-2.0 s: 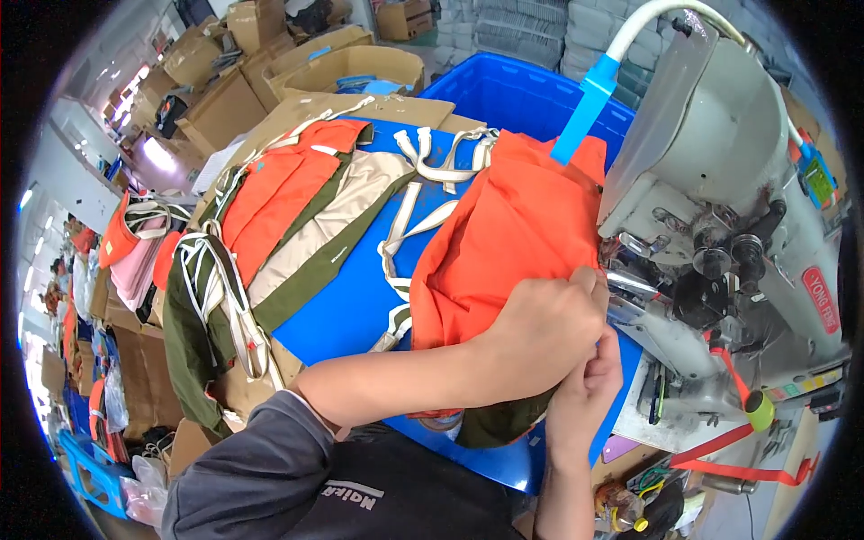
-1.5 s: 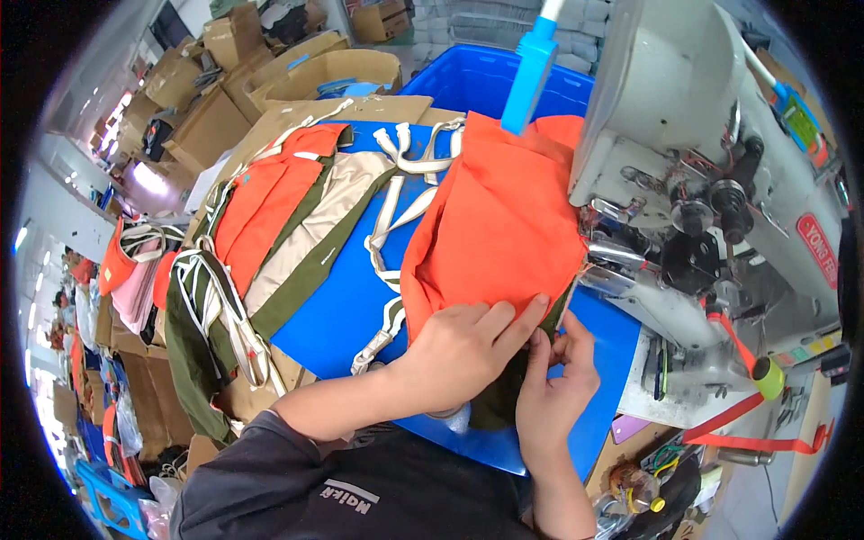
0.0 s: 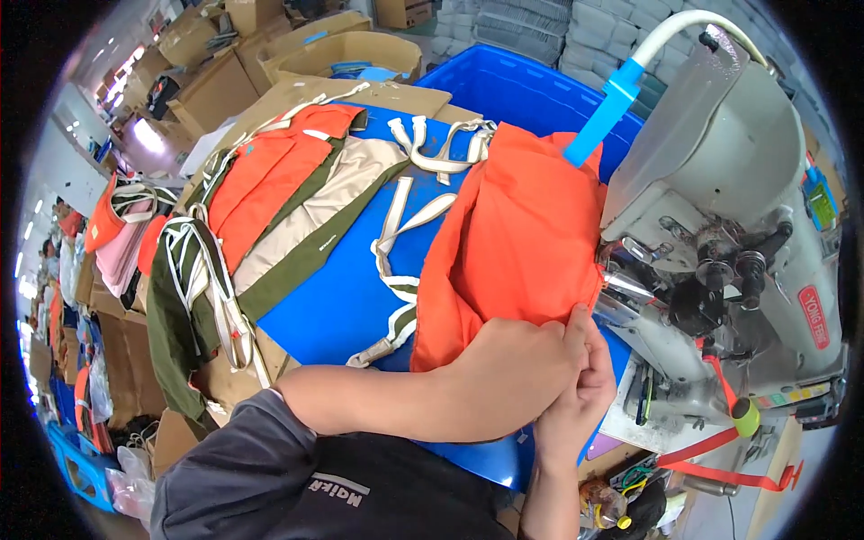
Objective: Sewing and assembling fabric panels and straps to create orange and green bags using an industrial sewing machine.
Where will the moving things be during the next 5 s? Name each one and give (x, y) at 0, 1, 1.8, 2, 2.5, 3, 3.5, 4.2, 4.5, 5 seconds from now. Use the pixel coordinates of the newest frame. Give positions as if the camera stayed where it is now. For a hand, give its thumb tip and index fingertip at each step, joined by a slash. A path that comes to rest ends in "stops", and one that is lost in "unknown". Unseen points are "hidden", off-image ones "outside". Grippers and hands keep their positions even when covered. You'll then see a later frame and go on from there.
orange bag with olive panel and cream straps: (520, 250) (522, 237) (524, 228) (524, 225) (529, 233) (524, 226) (523, 209) (537, 244) (536, 242) (535, 233)
left hand: (550, 368)/(576, 312) (551, 341)/(581, 304) (571, 329)/(591, 289) (559, 336)/(579, 299) (559, 338)/(574, 311) (568, 340)/(587, 298) (566, 326)/(586, 286) (516, 362)/(564, 338) (516, 353)/(550, 330) (530, 341)/(563, 315)
right hand: (568, 343)/(576, 316) (569, 323)/(579, 297) (583, 318)/(581, 297) (570, 331)/(573, 312) (562, 350)/(567, 329) (569, 344)/(575, 316) (578, 324)/(582, 297) (567, 342)/(568, 329) (559, 350)/(555, 340) (567, 340)/(558, 325)

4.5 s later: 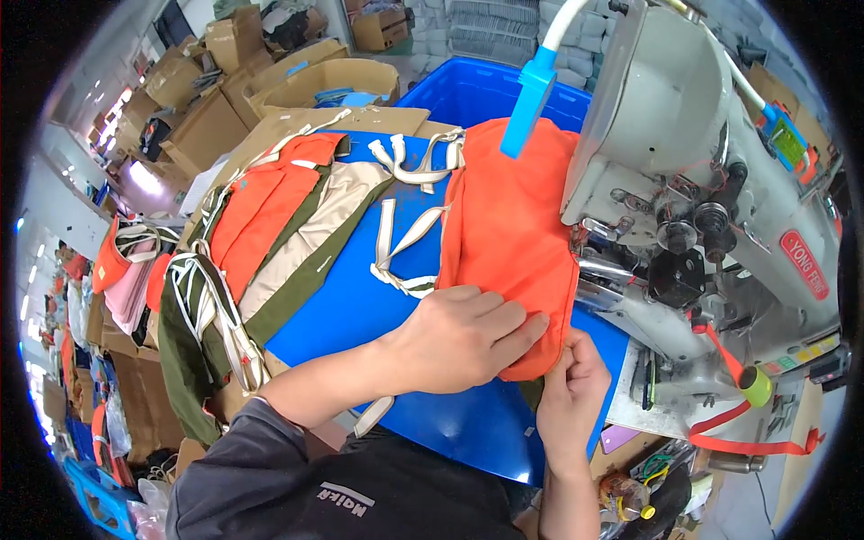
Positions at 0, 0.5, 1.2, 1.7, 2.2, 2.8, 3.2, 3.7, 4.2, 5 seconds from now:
orange bag with olive panel and cream straps: (510, 240) (510, 232) (507, 209) (511, 213) (516, 207) (511, 219) (499, 205) (496, 195) (500, 190) (478, 181)
left hand: (503, 349)/(532, 323) (516, 335)/(545, 307) (531, 313)/(557, 283) (526, 319)/(552, 297) (536, 285)/(529, 284) (526, 328)/(561, 290) (539, 328)/(569, 283) (541, 312)/(567, 272) (538, 322)/(564, 295) (545, 328)/(553, 305)
right hand: (547, 342)/(542, 333) (555, 332)/(544, 318) (565, 314)/(556, 297) (561, 316)/(554, 299) (562, 311)/(549, 297) (564, 318)/(555, 301) (572, 311)/(564, 299) (573, 298)/(564, 287) (568, 312)/(564, 313) (603, 292)/(584, 307)

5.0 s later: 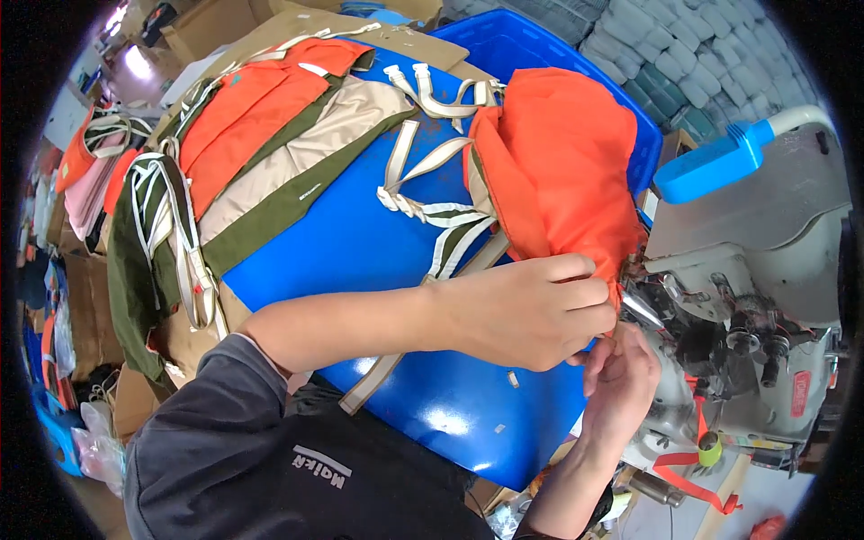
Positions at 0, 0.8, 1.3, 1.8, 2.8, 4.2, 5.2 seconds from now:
orange bag with olive panel and cream straps: (560, 169) (585, 169) (572, 144) (571, 141) (569, 151) stops
olive and orange bag with white zipper: (151, 243) (151, 243) (151, 243) (151, 243) (144, 255) (265, 178) (180, 295)
left hand: (558, 343)/(573, 321) (569, 307)/(597, 290) (582, 282)/(601, 268) (576, 280)/(600, 263) (152, 241)/(111, 237) unknown
right hand: (626, 325)/(604, 334) (614, 303)/(589, 311) unknown

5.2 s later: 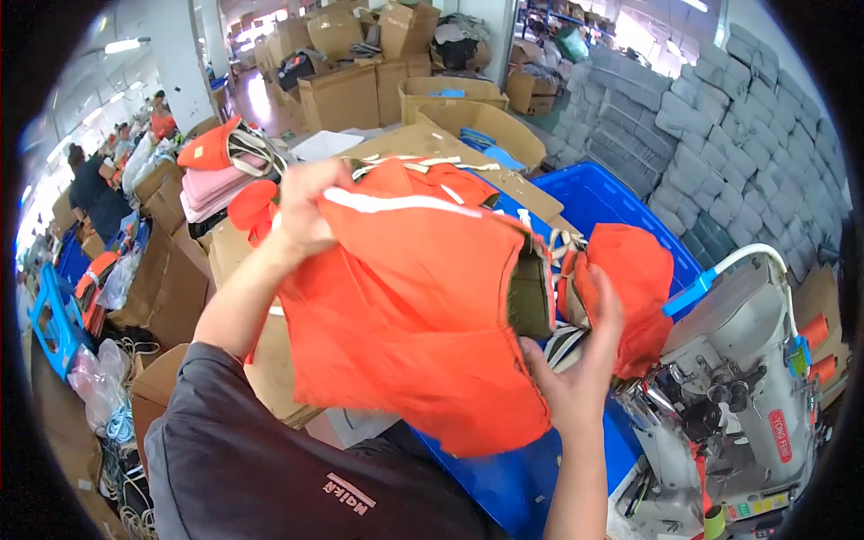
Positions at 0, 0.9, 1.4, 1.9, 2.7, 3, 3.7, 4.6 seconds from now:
olive and orange bag with white zipper: (412, 310) (523, 72) (455, 337) (444, 341) (465, 150) (482, 293) (474, 369) (443, 340)
left hand: (374, 210)/(339, 195) (503, 32)/outside (483, 352)/(477, 332) (522, 365)/(536, 314) (417, 59)/(441, 63) (356, 325)/(362, 312) (538, 313)/(526, 315) (507, 246)/(506, 227)
right hand: (532, 330)/(604, 275) (594, 322)/(579, 302) (527, 386)/(531, 375) (525, 408)/(530, 399) (570, 368)/(569, 340) (562, 389)/(559, 368) (515, 422)/(543, 405) (412, 461)/(406, 448)

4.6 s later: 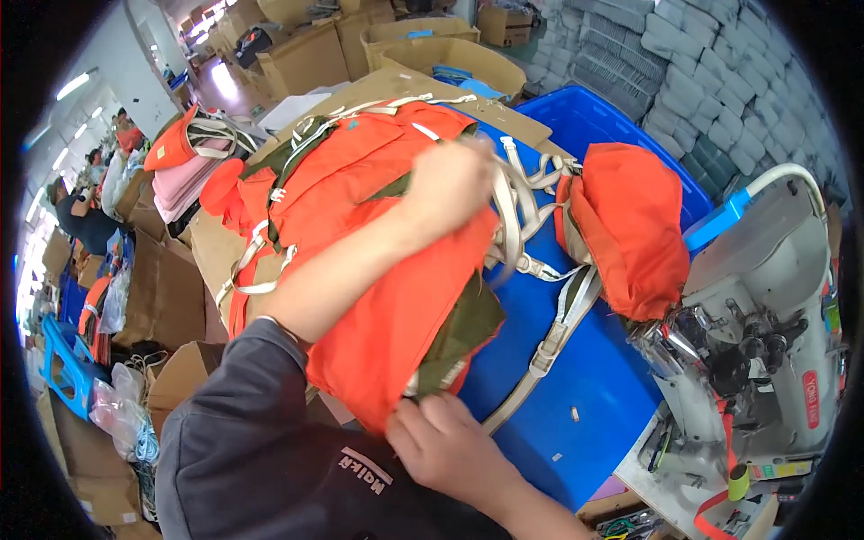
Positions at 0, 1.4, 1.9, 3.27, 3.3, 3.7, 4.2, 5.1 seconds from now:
olive and orange bag with white zipper: (405, 310) (486, 355) (471, 356) (503, 381) (503, 381) (500, 382) (505, 380) (503, 367)
left hand: (487, 180)/(483, 158) (651, 326)/(637, 309) (567, 295)/(567, 273) (631, 377)/(634, 365) (631, 378)/(634, 365) (632, 374)/(637, 358) (639, 368)/(638, 360) (656, 343)/(640, 341)
right hand: (409, 439)/(400, 425) (587, 426)/(616, 412) (638, 334)/(632, 329) (657, 382)/(647, 376) (658, 384)/(647, 379) (645, 381)/(642, 379) (641, 377)/(643, 379) (651, 356)/(643, 359)

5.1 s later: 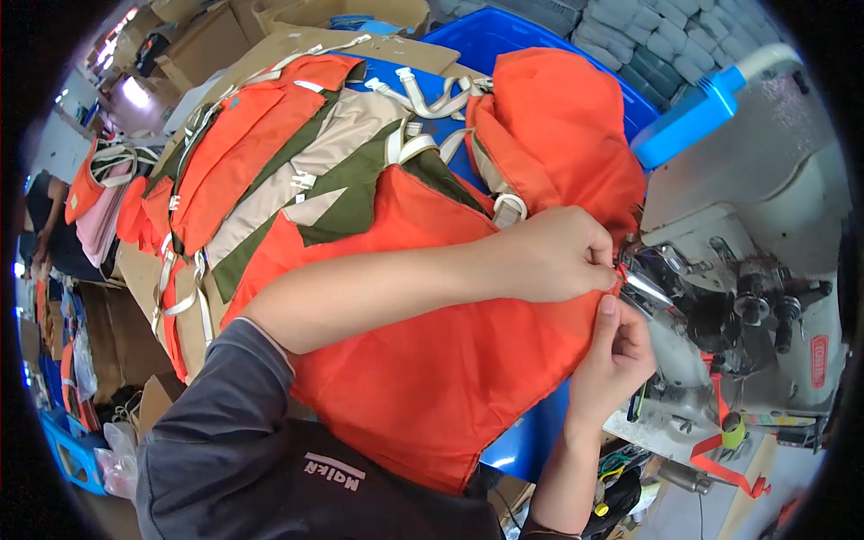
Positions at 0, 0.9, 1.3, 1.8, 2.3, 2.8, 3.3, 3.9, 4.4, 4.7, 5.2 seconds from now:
olive and orange bag with white zipper: (425, 337) (450, 329) (434, 335) (444, 327) (399, 267) (350, 249) (343, 268) (368, 275) (373, 277) (400, 308) (424, 321)
left hand: (613, 282)/(592, 281) (604, 253)/(598, 261) (611, 259)/(605, 265) (611, 248)/(605, 248) (632, 239)/(622, 236) (632, 229)/(619, 225) (604, 366)/(608, 325) (587, 359)/(584, 340) (568, 376)/(564, 361) (533, 348)/(557, 330) (509, 391)/(559, 346)
right hand: (609, 299)/(600, 303) (619, 279)/(603, 289) (622, 286)/(604, 307) (795, 427)/(804, 423) (659, 330)/(669, 320) (577, 257)/(576, 248) (583, 272)/(579, 269) (614, 316)/(607, 314) (475, 268)/(477, 255) (555, 358)/(558, 339) (546, 369)/(556, 346)

